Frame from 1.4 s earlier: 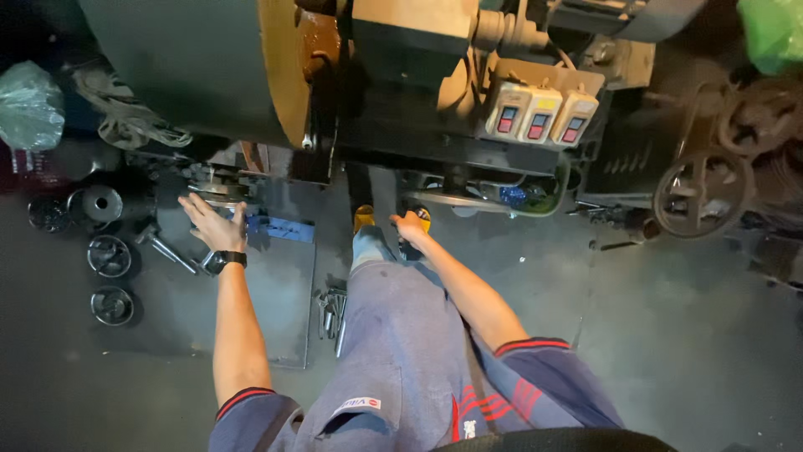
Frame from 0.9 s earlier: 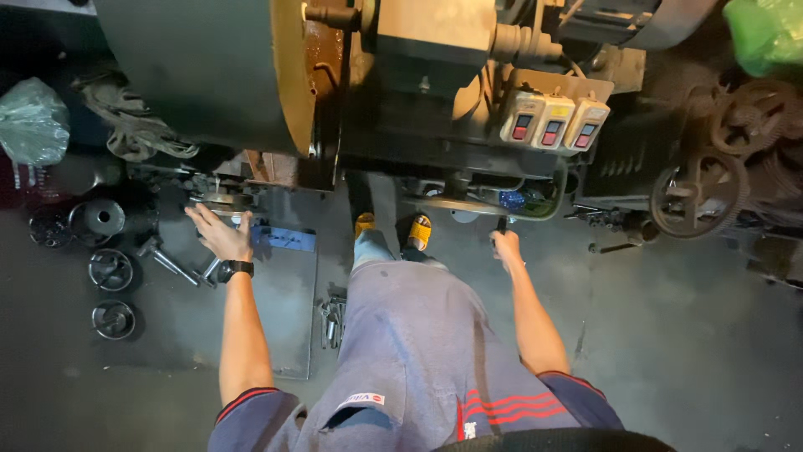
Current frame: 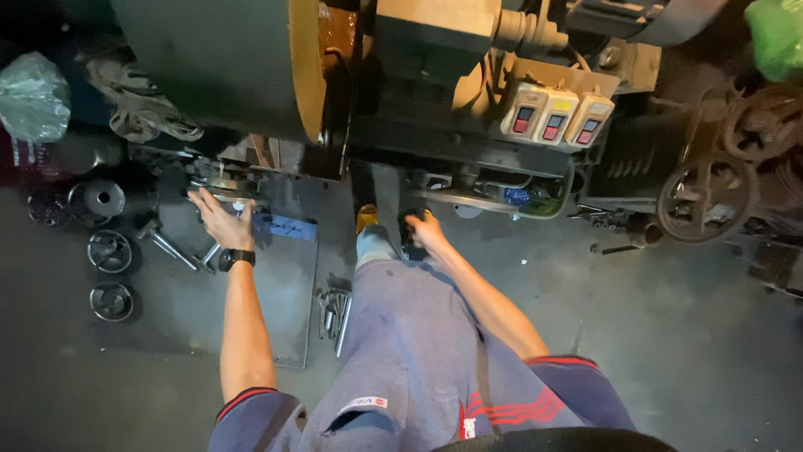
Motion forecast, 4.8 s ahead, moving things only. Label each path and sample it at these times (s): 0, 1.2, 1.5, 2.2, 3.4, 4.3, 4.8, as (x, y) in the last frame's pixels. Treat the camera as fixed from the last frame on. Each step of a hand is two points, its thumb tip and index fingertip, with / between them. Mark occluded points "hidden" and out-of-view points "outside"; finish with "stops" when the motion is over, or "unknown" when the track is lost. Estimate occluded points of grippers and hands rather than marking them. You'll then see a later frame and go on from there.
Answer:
sliding grinding spindle head: (435, 28) (439, 28) (448, 26) (447, 21) (460, 31) (445, 27) (458, 22)
left hand: (253, 204)/(200, 188) (251, 206)/(200, 189) (252, 206)/(201, 189) (256, 202)/(206, 186) (226, 189)/(192, 197) (253, 199)/(196, 186) (254, 199)/(201, 184)
right hand: (408, 216)/(409, 218) (398, 216)/(405, 220) (472, 231)/(476, 234) (439, 223)/(444, 225) (494, 233)/(500, 235) (418, 221)/(421, 224) (495, 228)/(495, 233)

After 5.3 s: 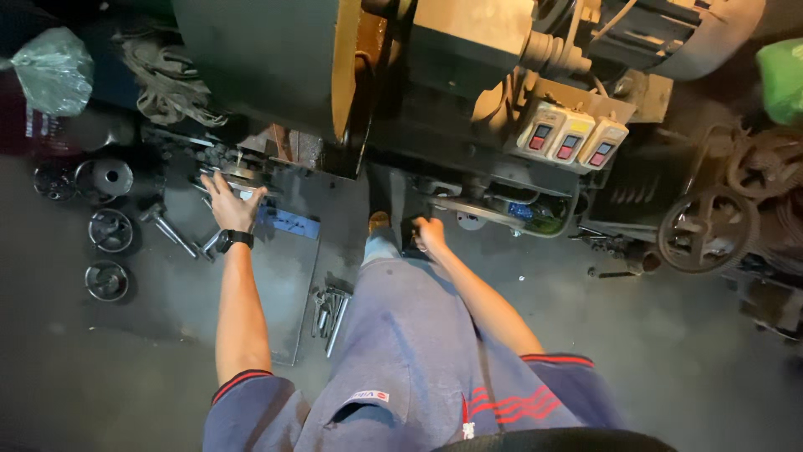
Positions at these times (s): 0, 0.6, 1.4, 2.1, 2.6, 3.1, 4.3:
sliding grinding spindle head: (470, 33) (483, 36) (461, 34) (486, 36) (469, 33) (475, 37) (449, 28)
left hand: (266, 191)/(217, 170) (264, 191)/(217, 170) (261, 192)/(213, 170) (266, 191)/(218, 169) (262, 191)/(215, 171) (260, 192)/(213, 172) (447, 250)/(444, 228)
right hand: (415, 221)/(415, 225) (499, 242)/(502, 245) (402, 219)/(404, 224) (500, 243)/(502, 247) (421, 224)/(424, 227) (466, 240)/(468, 242) (407, 212)/(416, 217)

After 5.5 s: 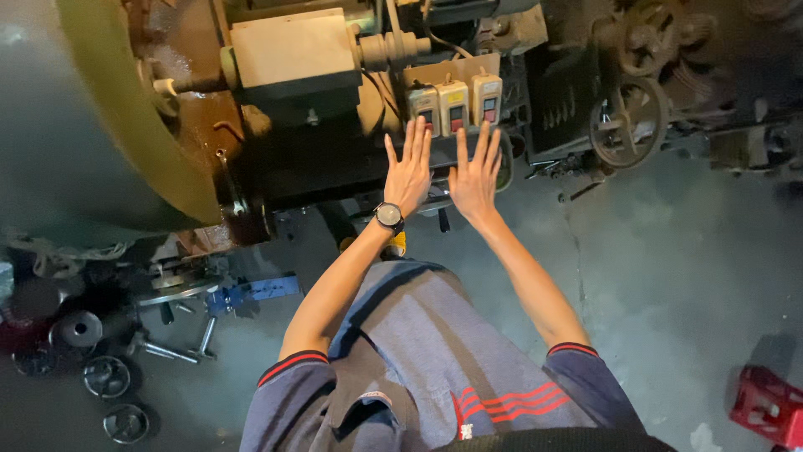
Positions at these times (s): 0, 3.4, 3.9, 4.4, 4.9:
round metal chuck: hidden (51, 102) (51, 102) (51, 102) (78, 82)
small steel gear sleeve: hidden hidden outside (243, 233) (216, 142)
left hand: (427, 166)/(428, 130) outside outside (228, 237)/(223, 208) (14, 65)/outside
right hand: (457, 164)/(461, 128) (411, 236)/(414, 236) (402, 255)/(403, 253) (246, 247)/(244, 225) (218, 151)/(216, 134)

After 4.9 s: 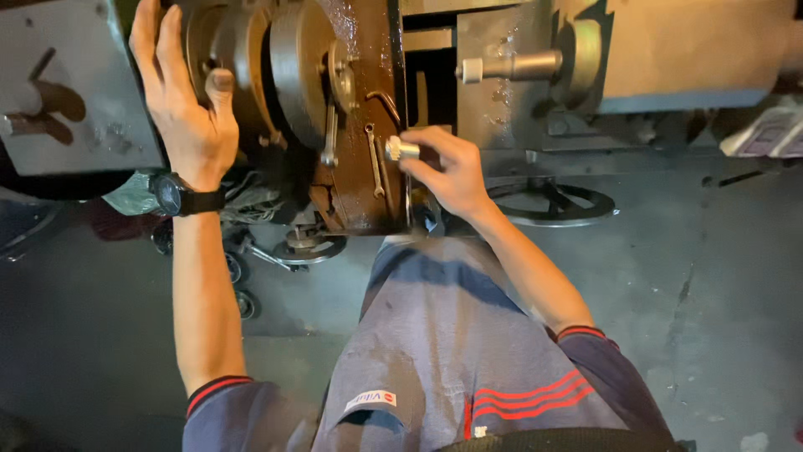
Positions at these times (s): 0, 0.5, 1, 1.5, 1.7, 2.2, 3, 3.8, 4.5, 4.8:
round metal chuck: (270, 73) (262, 62) (266, 60) (257, 55) (261, 53) (259, 45) (262, 64) (269, 108) (213, 121) (270, 51)
small steel gear sleeve: (401, 149) (355, 73) (352, 71) (353, 70) (353, 69) (353, 65) (358, 74) hidden hidden hidden
slim metal hand tool: hidden hidden hidden hidden hidden hidden hidden (397, 196) (352, 237) (315, 199)
left hand: (217, 68)/(172, 12) (193, 40)/(178, 10) (195, 42)/(185, 7) (199, 54)/(176, 6) (199, 52)/(176, 8) (199, 51)/outside (197, 60)/(155, 15) (204, 74)/(158, 42) (251, 164)/(196, 161) (380, 60)/(375, 33)
right hand: (403, 161)/(403, 138) (356, 86)/(358, 60) (354, 79)/(354, 56) outside outside outside outside (395, 221)/(410, 214) (366, 270)/(366, 270) (329, 222)/(313, 208)

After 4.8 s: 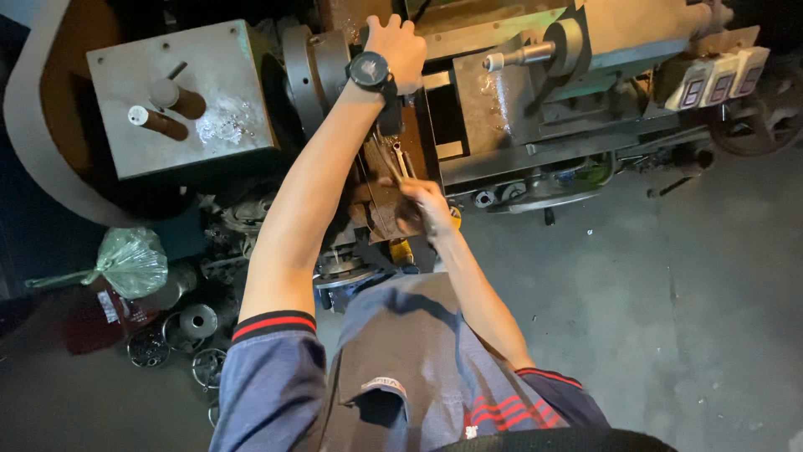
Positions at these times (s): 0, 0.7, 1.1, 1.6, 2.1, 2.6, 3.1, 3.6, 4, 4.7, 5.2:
round metal chuck: (333, 73) (333, 75) (332, 74) (327, 76) (345, 89) stops
slim metal hand tool: (389, 166) (388, 170) (388, 169) (427, 183) (420, 184) hidden hidden hidden hidden hidden hidden
strip of emery cloth: hidden hidden hidden hidden hidden hidden hidden hidden hidden (640, 76) (629, 184)
left hand: (418, 69)/(411, 53) (423, 77)/(405, 69) (431, 75)/(408, 65) (445, 43)/(428, 43) (211, 106)/(207, 111) (280, 211)/(263, 202) (296, 212)/(282, 202) (540, 233)/(539, 213) (577, 242)/(572, 222) (572, 257)/(562, 242) (574, 230)/(573, 216)
right hand: (399, 189)/(381, 184) (389, 186)/(379, 182) (388, 189)/(375, 180) (435, 207)/(433, 208) (349, 214)/(338, 191) (295, 200)/(299, 205) (517, 202)/(515, 198) (685, 109)/(734, 81) (694, 113)/(735, 78) (630, 103)/(631, 107) (676, 154)/(689, 142)

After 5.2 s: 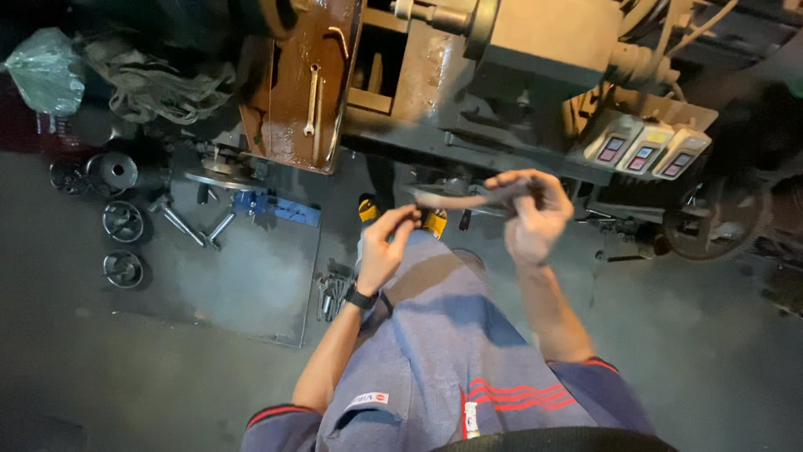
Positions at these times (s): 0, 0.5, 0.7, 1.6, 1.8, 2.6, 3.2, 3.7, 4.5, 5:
strip of emery cloth: (467, 198) (357, 182) (340, 159) (347, 39) (337, 28) (323, 3) (329, 16) (311, 2) outside outside
left hand: (408, 222)/(413, 208) (315, 179)/(320, 170) (296, 164)/(299, 160) outside outside outside outside outside outside outside
right hand: (514, 187)/(522, 177) (395, 175)/(397, 173) (383, 152)/(386, 131) (335, 23)/(328, 15) (329, 7)/(322, 1) (322, 10)/outside (311, 4)/outside outside outside (307, 3)/outside

